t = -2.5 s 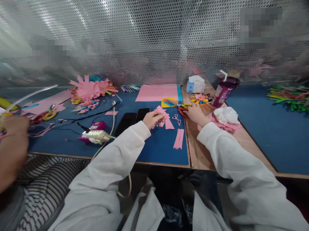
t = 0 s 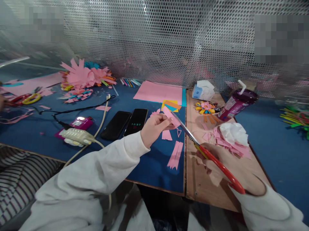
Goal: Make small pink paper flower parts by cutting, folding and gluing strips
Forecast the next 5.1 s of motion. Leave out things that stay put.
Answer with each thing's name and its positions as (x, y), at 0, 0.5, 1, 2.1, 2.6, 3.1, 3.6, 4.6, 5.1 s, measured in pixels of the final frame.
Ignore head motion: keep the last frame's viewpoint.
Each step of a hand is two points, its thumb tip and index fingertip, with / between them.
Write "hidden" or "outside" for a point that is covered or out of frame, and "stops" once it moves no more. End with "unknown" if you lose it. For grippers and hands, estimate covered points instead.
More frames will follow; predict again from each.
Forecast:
short pink paper strip: (171, 117) (172, 118) (172, 118) (172, 120) (172, 121) (172, 121) (172, 122) stops
right hand: (200, 161)/(200, 161) (199, 161)/(202, 161) (200, 160)/(202, 160) (202, 161)/(203, 163) (198, 159)/(204, 163) (197, 159)/(201, 163) (196, 158)/(201, 163) (192, 160)/(196, 158) (192, 159)/(196, 158)

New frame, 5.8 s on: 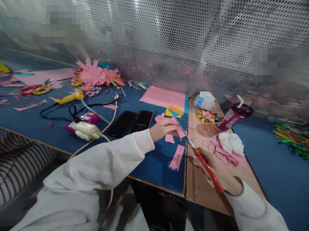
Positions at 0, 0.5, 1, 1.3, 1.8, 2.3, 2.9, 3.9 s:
red and yellow handled scissors: (199, 156) (200, 156) (226, 149) (221, 151) (208, 138) (199, 156) (206, 145) (203, 145)
short pink paper strip: (178, 128) (179, 128) (195, 120) (180, 122) (159, 122) (151, 125) (147, 129) (149, 126)
short pink paper strip: hidden hidden hidden (155, 131) (155, 131) (155, 131) (153, 131) (167, 120)
left hand: (182, 126)/(180, 131) (181, 127)/(180, 130) (197, 120)/(196, 122) (183, 122)/(181, 125) (162, 125)/(154, 126) (154, 125)/(146, 125) (151, 127)/(152, 120) (166, 123)/(165, 122)
right hand: (192, 157)/(199, 163) (193, 158)/(201, 164) (224, 142)/(220, 154) (220, 145)/(217, 159) (209, 141)/(212, 144) (180, 135)/(184, 134) (149, 133)/(156, 130) (194, 138)/(199, 136)

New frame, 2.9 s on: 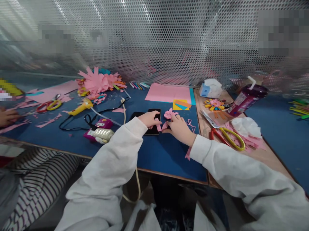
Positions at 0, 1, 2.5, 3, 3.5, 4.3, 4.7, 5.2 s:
red and yellow handled scissors: (221, 132) (217, 133) hidden (236, 135) (233, 135) (231, 137) stops
short pink paper strip: (165, 126) (177, 114) (193, 109) (197, 111) stops
left hand: (162, 123)/(161, 117) (177, 117)/(175, 116) (192, 110)/(188, 111) (194, 112)/(194, 112) (195, 112)/(194, 114) (196, 113)/(195, 115) stops
right hand: (161, 130)/(167, 125) (206, 127)/(211, 125) unknown

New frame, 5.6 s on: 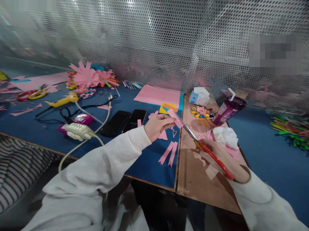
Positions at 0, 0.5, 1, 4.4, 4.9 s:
red and yellow handled scissors: (202, 146) (202, 146) (202, 146) (210, 154) (202, 143)
short pink paper strip: (176, 119) (176, 119) (176, 120) (189, 127) (165, 123)
left hand: (175, 119)/(173, 120) (176, 119)/(173, 121) (175, 120)/(173, 121) (191, 124)/(190, 127) (168, 121)/(170, 123)
right hand: (198, 150)/(199, 153) (198, 152)/(200, 154) (198, 153)/(201, 155) (205, 153)/(209, 161) (203, 144)/(206, 149)

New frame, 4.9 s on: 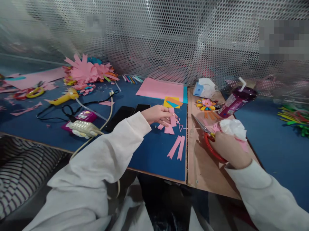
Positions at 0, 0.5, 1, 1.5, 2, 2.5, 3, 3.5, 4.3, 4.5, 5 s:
short pink paper strip: (173, 117) (150, 115) (156, 115) (157, 118) (155, 128) stops
small folded pink paper strip: hidden hidden hidden hidden hidden (161, 113) (168, 116) (167, 115) (166, 117) (165, 116) (157, 101)
left hand: (175, 114)/(177, 117) (151, 111)/(151, 109) (161, 122)/(160, 105) (163, 122)/(164, 109) (157, 126)/(160, 112) (161, 115)/(162, 113) (165, 118)/(168, 120) (165, 119)/(166, 120) (166, 120)/(169, 114) (165, 117)/(167, 113) (158, 100)/(158, 98)

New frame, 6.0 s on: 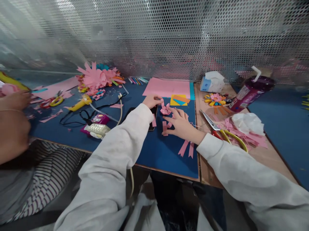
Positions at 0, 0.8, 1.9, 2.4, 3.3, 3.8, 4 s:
short pink paper strip: (165, 128) (177, 113) (182, 113) (180, 117) (191, 106) (182, 116) (180, 116)
small folded pink paper strip: (162, 102) (166, 101) (170, 104) (160, 104) (177, 116) stops
left hand: (163, 102)/(163, 100) (167, 105)/(168, 102) (172, 108)/(173, 105) (160, 97)/(161, 100) (175, 117)/(177, 119) (183, 116)/(184, 114) (181, 114)/(181, 112)
right hand: (163, 133)/(163, 119) (173, 113)/(175, 115) (178, 115)/(182, 118) (175, 118)/(179, 121) (187, 104)/(186, 109) (177, 119)/(181, 123) (177, 119)/(181, 121)

